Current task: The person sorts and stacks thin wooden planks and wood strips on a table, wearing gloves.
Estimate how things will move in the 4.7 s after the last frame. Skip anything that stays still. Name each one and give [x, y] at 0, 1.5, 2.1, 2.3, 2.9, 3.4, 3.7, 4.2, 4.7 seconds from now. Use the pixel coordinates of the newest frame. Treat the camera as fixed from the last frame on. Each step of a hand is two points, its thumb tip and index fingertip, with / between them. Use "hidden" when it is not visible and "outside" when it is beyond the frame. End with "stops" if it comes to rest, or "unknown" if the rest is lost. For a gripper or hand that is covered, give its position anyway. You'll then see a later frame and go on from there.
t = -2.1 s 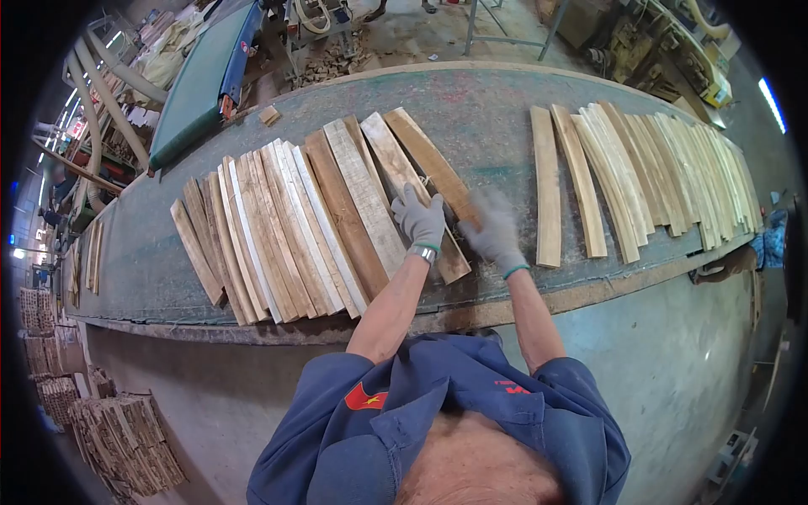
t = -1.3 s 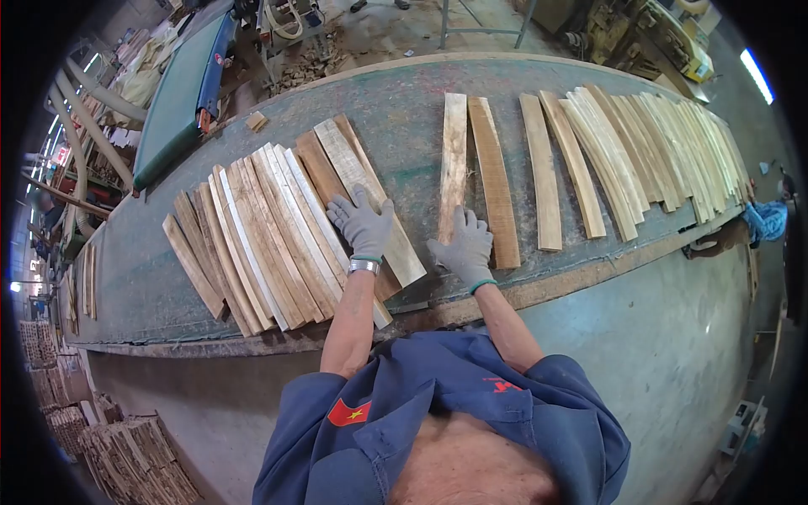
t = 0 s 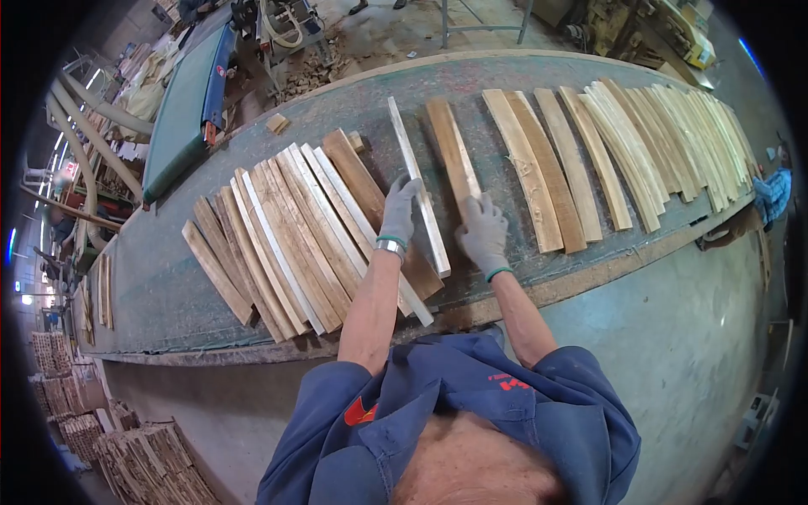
two-tone wooden plank: [458, 170] [496, 177] stops
reddish brown wooden plank: [375, 208] [385, 208] [411, 201] [413, 191] [405, 200] [403, 201] [409, 193] [417, 177] [417, 177]
tan wooden plank: [356, 141] [356, 141] [308, 171] [315, 166] [351, 190] [360, 195] stops
grey wooden plank: hidden [283, 260] [239, 252] [239, 252] [239, 252] [239, 252] [239, 252] [274, 252] [279, 243]
pale wooden plank: hidden hidden hidden hidden hidden hidden [247, 265] [268, 258] [273, 248]
left hand: [412, 180]/[414, 176] [304, 265]/[311, 249] [272, 201]/[261, 179] [293, 186]/[281, 168] [352, 192]/[340, 178] [298, 222]/[287, 201] [239, 273]/[220, 263] [272, 260]/[246, 247] [275, 264]/[253, 245]
right hand: [461, 227]/[471, 201] [420, 287]/[416, 258] [427, 268]/[430, 243] [423, 256]/[429, 232] [400, 241]/[409, 220] [394, 270]/[412, 238] [420, 247]/[433, 229] [369, 222]/[381, 196] [348, 222]/[357, 198]

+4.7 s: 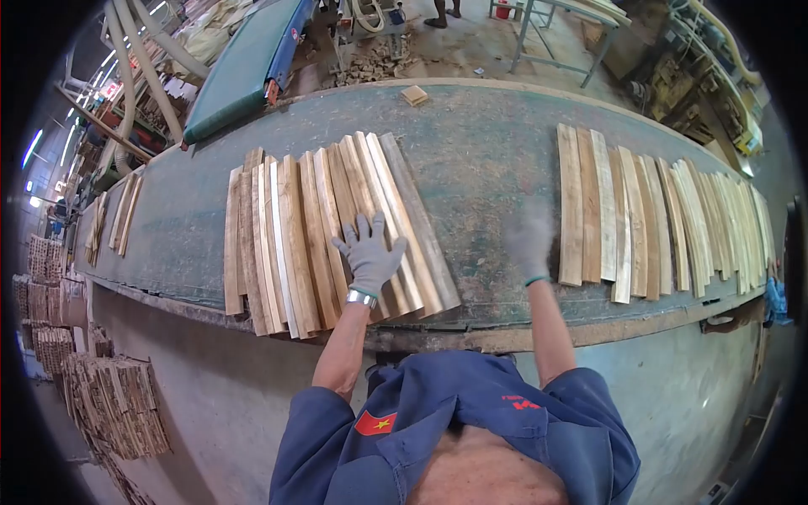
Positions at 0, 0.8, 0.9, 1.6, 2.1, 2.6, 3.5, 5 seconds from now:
grey wooden plank: [419, 221] [531, 219] [529, 218] [534, 211] stops
pale wooden plank: [401, 223] [488, 223] [488, 223] [517, 224] [511, 220] stops
brown wooden plank: [385, 223] [459, 214] [459, 212] [492, 217] stops
light wooden plank: [369, 225] [428, 206] [419, 208] [466, 216] stops
tan wooden plank: [351, 230] [366, 230] [366, 230] [366, 230] [366, 230] [368, 211] [396, 226] [410, 225]
light wooden plank: hidden [338, 238] [338, 238] [338, 238] [340, 239] [340, 239] [387, 227] [401, 227]
knotty wooden plank: hidden [319, 241] [319, 241] [319, 241] [320, 241] [318, 243] [365, 229] [387, 224]
golden wooden plank: hidden hidden hidden [298, 250] [292, 245] [278, 210] stops
pinkish wooden plank: hidden hidden hidden hidden hidden hidden [237, 242] [267, 216]
whitish wooden plank: hidden hidden hidden hidden hidden hidden [228, 241] [261, 221]
left hand: [402, 241]/[375, 213] [459, 229]/[442, 201] [446, 227]/[433, 201] [381, 211]/[371, 188] [297, 248]/[277, 230] [284, 234]/[258, 216] [347, 249]/[348, 228] [268, 246]/[259, 219]
right hand: [503, 223]/[513, 202] [520, 272]/[538, 250] [517, 272]/[538, 249] [518, 272]/[536, 253] [378, 280]/[386, 245] [387, 272]/[392, 243] [364, 280]/[374, 253] [299, 265]/[306, 246]

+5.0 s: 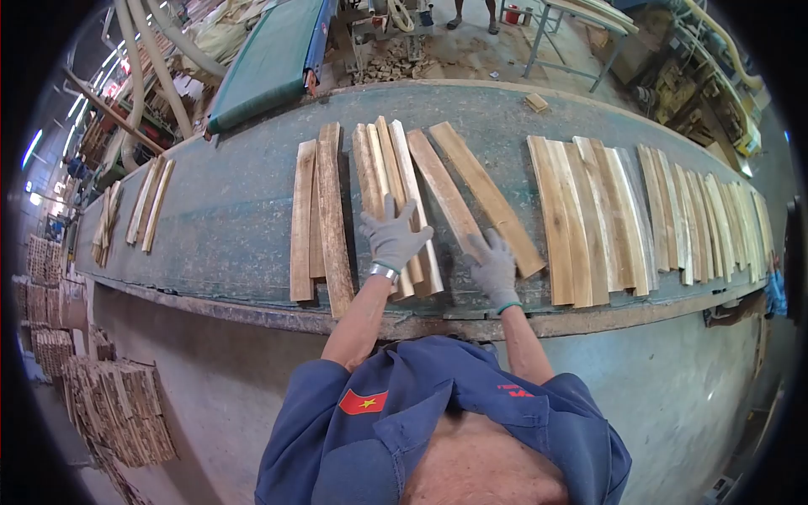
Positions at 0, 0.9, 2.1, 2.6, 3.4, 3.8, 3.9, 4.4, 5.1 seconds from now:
pinkish wooden plank: [447, 198] [479, 197] stops
whitish wooden plank: [415, 205] [393, 209] [440, 194] [463, 194] stops
tan wooden plank: [399, 205] [365, 209] [364, 213] [381, 213] [435, 207] [443, 212] stops
light wooden plank: [385, 208] [351, 214] [345, 216] [365, 213] [400, 220] [398, 215] [404, 215] [402, 209] [425, 207]
rough wooden plank: [371, 212] [344, 214] [339, 215] [359, 212] [377, 217] [368, 217] [375, 220] [367, 216] [399, 200]
brown wooden plank: [333, 221] [333, 221] [333, 221] [333, 221] [333, 221] [333, 221] [333, 221] [327, 228] [324, 197]
left hand: [431, 234]/[409, 203] [372, 242]/[366, 214] [369, 244]/[349, 214] [370, 234]/[364, 214] [375, 223]/[368, 207] [373, 237]/[359, 211] [378, 244]/[368, 217] [334, 237]/[319, 203] [302, 225]/[287, 204]
right hand: [467, 256]/[476, 235] [430, 256]/[447, 227] [445, 260]/[455, 236] [368, 271]/[394, 237] [438, 269]/[457, 247] [392, 280]/[405, 248] [404, 274]/[413, 247] [359, 277]/[376, 249] [310, 272]/[317, 241]

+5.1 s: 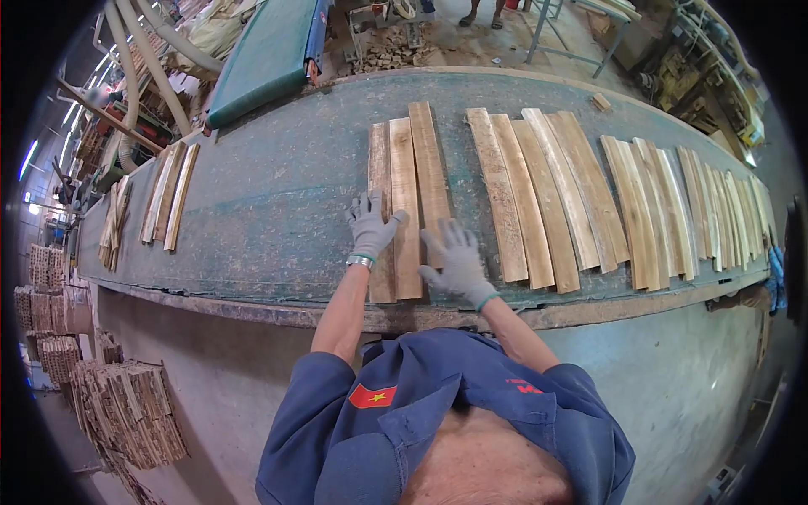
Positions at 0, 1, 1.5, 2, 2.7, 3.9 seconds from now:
brown wooden plank: [432, 183] [463, 201] [488, 194] [488, 194] [488, 194] hidden
pale wooden plank: [405, 207] [410, 200] [444, 194] [477, 180] [477, 180] hidden
speckled wooden plank: [380, 212] [374, 203] [418, 203] [437, 199] [461, 190] hidden
left hand: [398, 213]/[375, 189] [396, 222]/[387, 195] [425, 210]/[409, 189] [443, 179]/[432, 158] [471, 178]/[468, 159] [172, 291]/[169, 286]
right hand: [427, 266]/[434, 232] [473, 268]/[485, 245] [495, 264]/[516, 242] [610, 307]/[615, 325] [520, 298]/[531, 315] [232, 246]/[235, 232]

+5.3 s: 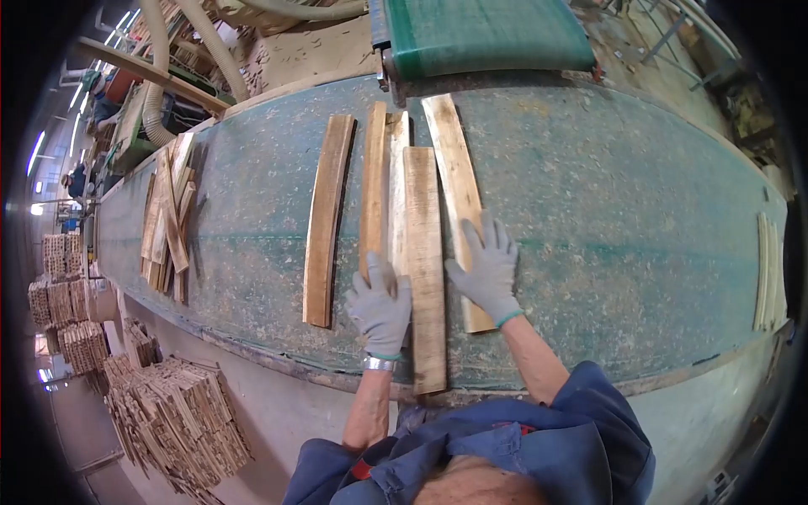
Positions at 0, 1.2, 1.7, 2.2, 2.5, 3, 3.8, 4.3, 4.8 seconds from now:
golden knotty wooden plank: [461, 208] [546, 345] [432, 433] [340, 411] [301, 380] [283, 360] [273, 354] [260, 373] [242, 370]
reddish brown wooden plank: [424, 265] [424, 265] [424, 265] [424, 265] [424, 265] [484, 333] [521, 295] [548, 298] [548, 310]
whitish wooden plank: [399, 202] [468, 290] [470, 277] [470, 277] [470, 277] [470, 277] [470, 277] [470, 277] [474, 267]
brown rough wooden plank: [374, 196] [425, 281] stops
left hand: [404, 283]/[368, 255] [474, 379]/[456, 331] [343, 447]/[336, 432] [329, 429]/[339, 412] [288, 393]/[295, 375] [271, 377]/[272, 355] [270, 373]/[265, 341] [282, 372]/[261, 337] [436, 360]/[410, 310]
right hand: [454, 261]/[473, 221] [539, 426]/[544, 392] [477, 471]/[461, 438] [368, 425]/[348, 407] [354, 402]/[347, 379] [455, 393]/[490, 353] [510, 368]/[538, 341] [541, 360]/[566, 341] [451, 363]/[486, 334]

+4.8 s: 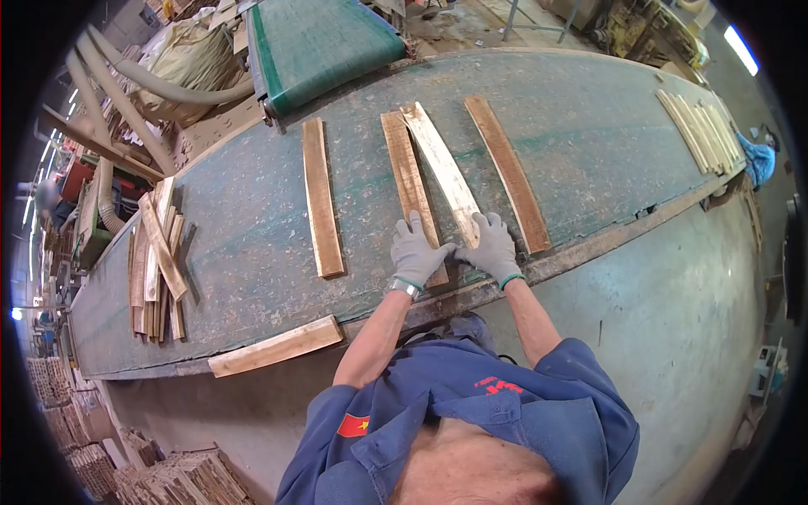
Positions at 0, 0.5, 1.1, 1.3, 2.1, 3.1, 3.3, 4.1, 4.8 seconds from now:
golden knotty wooden plank: [275, 347] [275, 347] [275, 347] [275, 347] [236, 368] [121, 384] [106, 394] [94, 351] [63, 277]
reddish brown wooden plank: [509, 173] [502, 158] [467, 170] [464, 169] [402, 209] hidden hidden hidden hidden
whitish wooden plank: [444, 177] [457, 190] [447, 188] [447, 179] [389, 211] hidden hidden hidden hidden
brown rough wooden plank: [412, 196] [391, 204] [405, 199] [426, 189] [376, 214] hidden hidden hidden hidden
brown pale-edged wooden plank: [322, 197] [319, 195] [377, 202] [403, 196] [362, 215] hidden hidden hidden hidden
left hand: [447, 248]/[410, 218] [352, 223]/[329, 202] [400, 243]/[384, 227] [418, 226]/[410, 212] [232, 359]/[214, 372] [120, 387]/[119, 393] [103, 396]/[105, 401] [97, 368]/[101, 362] [108, 354]/[104, 351]
right hand: [460, 254]/[475, 219] [518, 214]/[532, 192] [477, 235]/[486, 216] [452, 233]/[466, 203] [296, 287]/[289, 262] [149, 395]/[150, 385] [135, 396]/[136, 389] [97, 355]/[100, 354] [64, 264]/[67, 265]

